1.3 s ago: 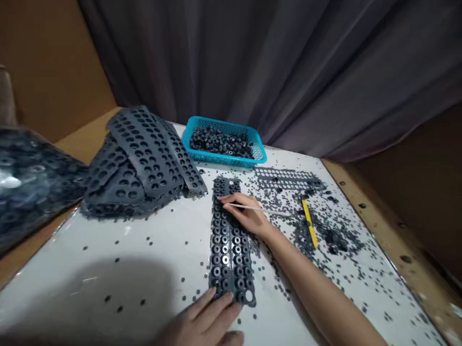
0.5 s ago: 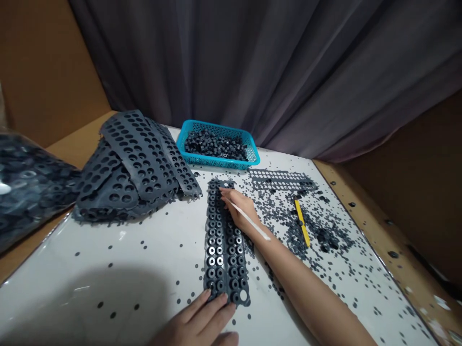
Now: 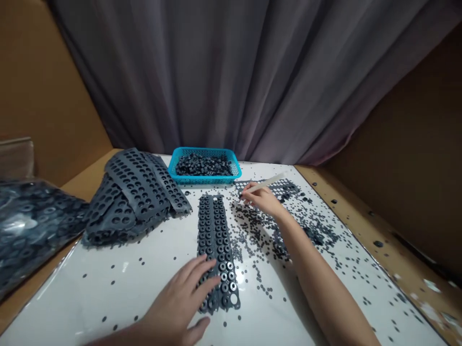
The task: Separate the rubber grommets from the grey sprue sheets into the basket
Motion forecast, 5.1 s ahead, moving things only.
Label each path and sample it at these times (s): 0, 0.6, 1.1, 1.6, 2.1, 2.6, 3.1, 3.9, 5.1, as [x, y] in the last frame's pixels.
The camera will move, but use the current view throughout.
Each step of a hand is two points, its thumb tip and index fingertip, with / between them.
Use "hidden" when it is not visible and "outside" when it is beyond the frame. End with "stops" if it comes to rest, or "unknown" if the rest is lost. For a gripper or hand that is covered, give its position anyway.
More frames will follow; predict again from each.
grey rubber grommet sheet: [216, 245] [279, 200] [310, 188] [330, 192] [322, 209] [291, 217] [267, 191] [240, 274] [234, 283]
white stick tool: [265, 184] [294, 187] [312, 181] [343, 188] [379, 197] [349, 189] [319, 199] [287, 209] [293, 217]
yellow craft knife: [288, 227] [288, 227] [288, 227] [288, 227] [288, 227] [288, 227] [288, 227] [288, 227] [276, 193]
left hand: [201, 314]/[219, 282] [281, 205]/[277, 207] [342, 160]/[328, 160] [366, 140]/[362, 146] [295, 173]/[288, 176] [256, 192]/[249, 202] [239, 192]/[228, 199] outside/[241, 334] [220, 208]/[217, 209]
right hand: [242, 194]/[244, 196] [291, 187]/[292, 188] [302, 185]/[301, 193] unknown

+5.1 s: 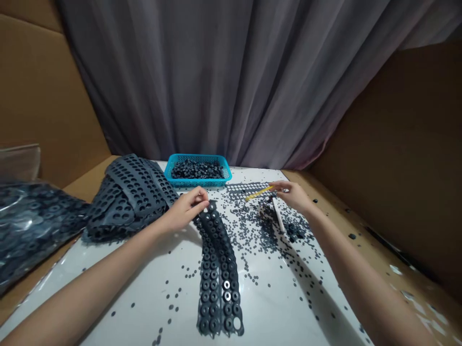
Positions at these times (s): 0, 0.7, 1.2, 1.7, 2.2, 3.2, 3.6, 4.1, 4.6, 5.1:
grey rubber grommet sheet: [219, 259] [218, 247] [220, 242] [222, 247] [224, 245] [222, 249] [222, 249] [218, 247] [212, 262] [212, 262]
yellow craft knife: [261, 192] [243, 193] [251, 198] [255, 202] [256, 202] [256, 201] [260, 201] [190, 285] [224, 245] [255, 210]
handful of dark rubber grommets: hidden hidden hidden hidden hidden hidden [221, 196] [208, 197] hidden hidden
left hand: [209, 203]/[207, 204] [221, 202]/[222, 198] [223, 205]/[223, 202] [224, 209]/[225, 208] [228, 205]/[229, 205] [224, 193]/[222, 195] [222, 192]/[226, 194] [207, 193]/[211, 197] [216, 213]/[217, 211] [224, 218]/[228, 217]
right hand: [272, 193]/[268, 187] [236, 194]/[234, 199] [238, 200]/[238, 201] [238, 209]/[239, 209] [238, 208]/[239, 209] [237, 208]/[239, 210] [240, 201]/[239, 204] [187, 308]/[191, 303] unknown

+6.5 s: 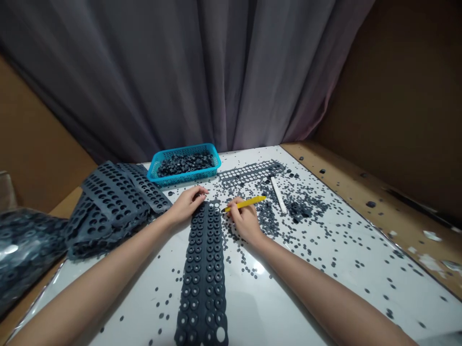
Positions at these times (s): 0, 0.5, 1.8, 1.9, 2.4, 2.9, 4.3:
grey rubber grommet sheet: [204, 262] [205, 264] [207, 257] [207, 257] [209, 255] [209, 255] [211, 251]
left hand: [206, 196]/[209, 196] [217, 216]/[221, 215] [218, 219]/[221, 222] [219, 217]/[220, 223] [211, 209]/[215, 210] [219, 225]/[222, 227] [217, 231]/[222, 228]
right hand: [231, 205]/[226, 210] [229, 208]/[226, 214] [230, 211]/[227, 217] [230, 211]/[228, 218] [232, 211]/[229, 218] [229, 215]/[228, 221] [232, 216]/[230, 223]

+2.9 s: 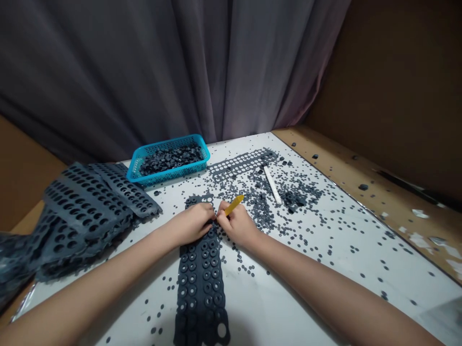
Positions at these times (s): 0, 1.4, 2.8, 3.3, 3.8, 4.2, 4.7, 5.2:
handful of dark rubber grommets: hidden hidden hidden hidden hidden [168, 155] [183, 164] [197, 214]
left hand: [211, 224]/[214, 226] [208, 231]/[215, 227] [209, 229]/[215, 229] [211, 231]/[214, 237] [191, 205]/[191, 203] [167, 144]/[171, 143] [181, 160]/[184, 155] [184, 205]/[200, 199]
right hand: [221, 213]/[220, 219] [224, 214]/[222, 221] [222, 219]/[223, 228] stops

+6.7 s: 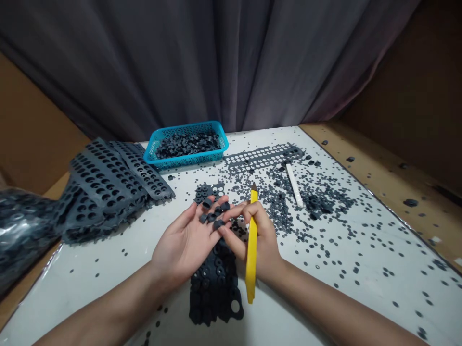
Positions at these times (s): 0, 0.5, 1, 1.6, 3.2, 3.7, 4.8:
grey rubber grommet sheet: [216, 266] [216, 266] [216, 266] [216, 266] [216, 266] [208, 248] [196, 234]
yellow craft knife: [252, 245] [259, 239] [269, 235] [252, 250] [263, 206] [248, 215] [228, 184]
left hand: [198, 202]/[211, 199] [214, 214]/[210, 205] [208, 214]/[206, 206] [203, 208]/[213, 202] unknown
right hand: [225, 227]/[246, 227] [228, 221]/[252, 221] [233, 216]/[256, 214] [226, 234]/[242, 242] [243, 192]/[233, 185] [233, 206]/[232, 204] [213, 175]/[225, 174]

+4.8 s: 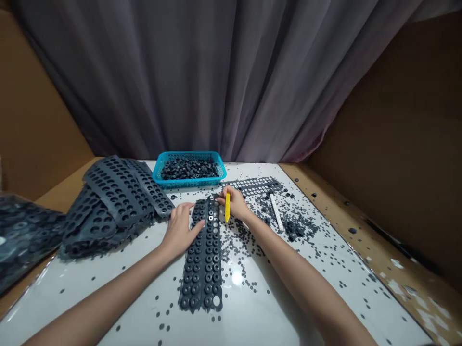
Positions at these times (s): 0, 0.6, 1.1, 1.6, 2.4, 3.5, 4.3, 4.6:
yellow craft knife: [227, 207] [252, 230] [243, 233] [244, 235] [242, 236] [248, 234] [246, 240] [245, 240]
left hand: [203, 223]/[201, 207] [216, 235]/[219, 232] [216, 236]/[219, 232] [215, 236]/[213, 238] [218, 224]/[217, 226] [208, 217]/[209, 215] [220, 243]/[219, 245] [219, 240]/[215, 244]
right hand: [216, 198]/[226, 198] [234, 226]/[228, 234] [229, 232]/[224, 238] [230, 233]/[225, 239] [230, 232]/[224, 239] [232, 235]/[233, 236] [232, 237]/[234, 242] [233, 237]/[234, 242]

